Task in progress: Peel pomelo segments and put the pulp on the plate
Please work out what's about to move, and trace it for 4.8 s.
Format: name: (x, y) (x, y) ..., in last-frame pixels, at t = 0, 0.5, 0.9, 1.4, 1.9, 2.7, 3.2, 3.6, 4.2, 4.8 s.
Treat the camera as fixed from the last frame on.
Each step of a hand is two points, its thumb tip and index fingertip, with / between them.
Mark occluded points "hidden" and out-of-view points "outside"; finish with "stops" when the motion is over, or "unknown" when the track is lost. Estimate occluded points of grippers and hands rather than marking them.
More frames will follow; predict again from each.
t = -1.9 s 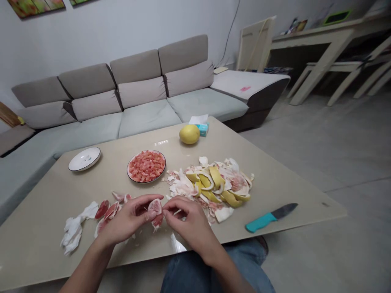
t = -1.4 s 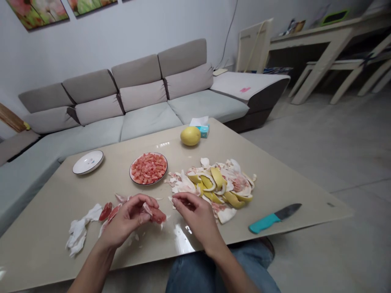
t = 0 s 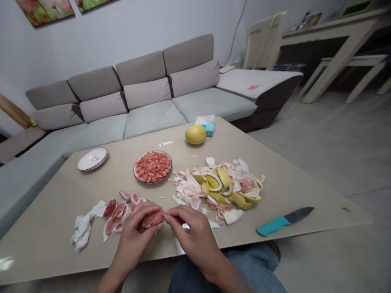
pink pomelo segment: (154, 218) (157, 220) (148, 214) (153, 213) (160, 213) (163, 220) (165, 223) (165, 220) (162, 220) (173, 202)
left hand: (161, 222)/(160, 209) (159, 224)/(160, 213) (146, 220)/(146, 211) (154, 215)/(151, 207) (159, 214)/(157, 206) (160, 219)/(160, 216) (164, 220)/(166, 226) (159, 218)/(162, 223) (153, 223)/(154, 230) (163, 233)/(166, 236)
right hand: (167, 216)/(162, 221) (170, 220)/(164, 226) (169, 212)/(165, 218) (188, 199)/(182, 198) (167, 212)/(168, 194) (169, 210)/(160, 207) (166, 212)/(159, 206) (160, 219)/(162, 211) (163, 214)/(159, 210) (175, 200)/(169, 198)

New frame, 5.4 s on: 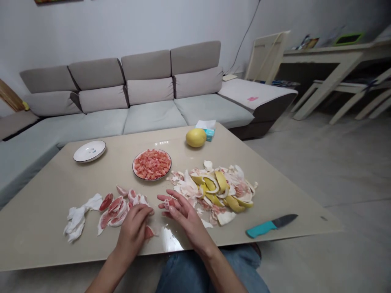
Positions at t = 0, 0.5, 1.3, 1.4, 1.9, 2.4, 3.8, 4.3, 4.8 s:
pink pomelo segment: (167, 204) (156, 209) (165, 210) (165, 211) (162, 214) (163, 215) (164, 209) (164, 209) (165, 215)
left hand: (147, 216)/(154, 210) (157, 208)/(160, 208) (164, 212)/(163, 201) (164, 215)/(163, 205) (161, 215)/(162, 211) (162, 216)/(163, 215) (167, 212)/(159, 197) (164, 209)/(162, 202) (162, 213)/(162, 206)
right hand: (169, 206)/(166, 191) (162, 217)/(164, 197) (165, 214)/(166, 209) (165, 216)/(166, 209) (163, 219)/(159, 211) (162, 220)/(160, 212) (170, 207)/(167, 201) (165, 210)/(164, 202) (167, 208)/(162, 208)

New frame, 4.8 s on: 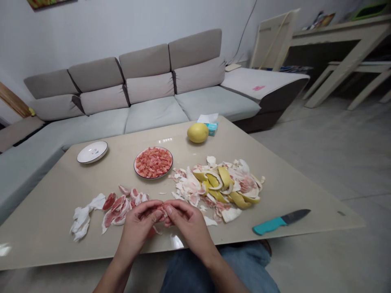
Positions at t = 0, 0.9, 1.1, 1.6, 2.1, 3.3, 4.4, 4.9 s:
pink pomelo segment: (164, 213) (157, 217) (156, 215) (153, 210) (149, 203) (156, 214) (159, 212) (160, 214)
left hand: (162, 211)/(162, 204) (159, 213)/(161, 207) (157, 213)/(158, 206) (152, 210)/(153, 201) (150, 206)/(150, 198) (155, 213)/(156, 204) (160, 216)/(156, 205) (158, 217)/(160, 214)
right hand: (165, 207)/(161, 207) (167, 207)/(164, 205) (167, 206)/(163, 205) (167, 206)/(162, 207) (168, 205)/(168, 214) (173, 209)/(168, 209) (160, 216)/(158, 209) (162, 218)/(159, 214)

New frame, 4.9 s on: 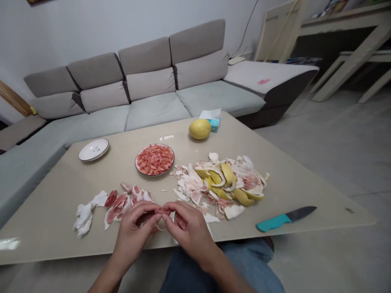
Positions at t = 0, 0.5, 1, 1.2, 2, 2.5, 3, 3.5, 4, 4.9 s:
pink pomelo segment: (161, 212) (162, 211) (163, 213) (162, 212) (163, 217) (162, 215) (160, 218) (158, 220) (152, 218) (157, 221)
small piece of pomelo pulp: hidden hidden hidden hidden hidden hidden hidden (168, 207) (172, 205) (174, 219)
left hand: (159, 214)/(161, 211) (160, 212)/(161, 209) (161, 210)/(161, 207) (161, 210)/(160, 205) (161, 216)/(163, 211) (162, 212)/(162, 211) (162, 214)/(160, 215) (161, 217)/(160, 217) (156, 215)/(155, 215) (162, 219)/(160, 222)
right hand: (164, 215)/(160, 212) (163, 211)/(162, 209) (165, 204)/(162, 208) (165, 205)/(162, 207) (166, 204)/(164, 206) (166, 206)/(162, 207) (167, 203)/(164, 204) (167, 201)/(164, 202) (172, 196)/(167, 200) (169, 213)/(165, 216)

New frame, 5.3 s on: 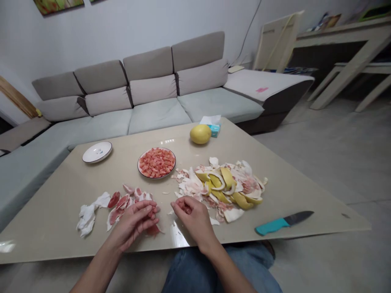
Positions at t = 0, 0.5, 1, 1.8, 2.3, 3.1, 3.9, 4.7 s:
pink pomelo segment: (151, 213) (150, 160) hidden hidden hidden hidden hidden hidden
small piece of pomelo pulp: (176, 217) (177, 213) (177, 210) (162, 212) (153, 213) (159, 216) (158, 220) (160, 214)
left hand: (154, 207)/(156, 205) (154, 155)/(155, 154) (166, 193)/(168, 188) (159, 209)/(159, 201) (160, 214)/(157, 204) (162, 218)/(160, 214) (161, 220)/(159, 215) (160, 214)/(158, 208)
right hand: (174, 202)/(175, 208) (170, 203)/(166, 206) (171, 210)/(169, 197) (168, 212)/(164, 210) (167, 212)/(164, 210) (168, 210)/(167, 217) (166, 220)/(159, 220) (171, 218)/(168, 221)

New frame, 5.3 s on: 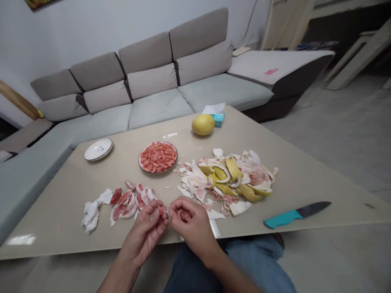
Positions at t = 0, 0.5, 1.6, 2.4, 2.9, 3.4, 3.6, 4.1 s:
small piece of pomelo pulp: (161, 212) (159, 214) (160, 213) (157, 209) (156, 213) (146, 193) (146, 166) (149, 145)
left hand: (161, 212)/(160, 203) (158, 217)/(160, 205) (160, 216)/(159, 205) (157, 214)/(157, 201) (164, 210)/(164, 210) (148, 187)/(150, 184) (145, 159)/(148, 158) (151, 140)/(151, 137)
right hand: (172, 211)/(170, 216) (170, 212)/(169, 216) (168, 216)/(161, 218) (172, 207)/(168, 211) (170, 210)/(166, 216) (182, 193)/(179, 195) (176, 181)/(174, 183) (169, 154)/(163, 165)

